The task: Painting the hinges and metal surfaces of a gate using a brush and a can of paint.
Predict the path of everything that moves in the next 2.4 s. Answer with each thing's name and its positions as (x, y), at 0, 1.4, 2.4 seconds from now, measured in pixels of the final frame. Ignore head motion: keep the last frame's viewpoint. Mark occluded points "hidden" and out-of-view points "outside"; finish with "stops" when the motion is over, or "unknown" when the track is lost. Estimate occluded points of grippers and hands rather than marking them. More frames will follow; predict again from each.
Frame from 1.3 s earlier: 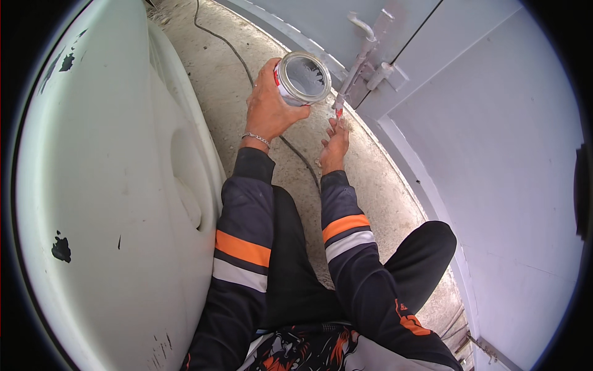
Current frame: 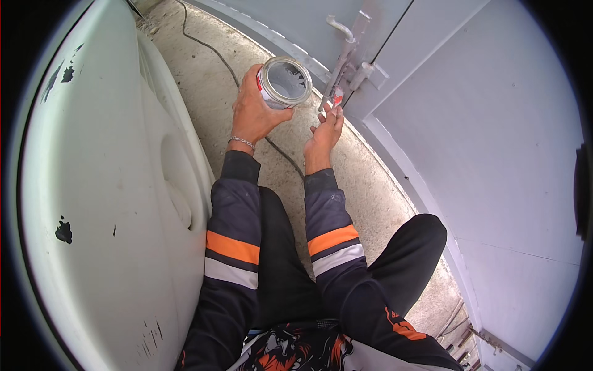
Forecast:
red-handled paintbrush: (336, 102) (340, 97) (345, 90)

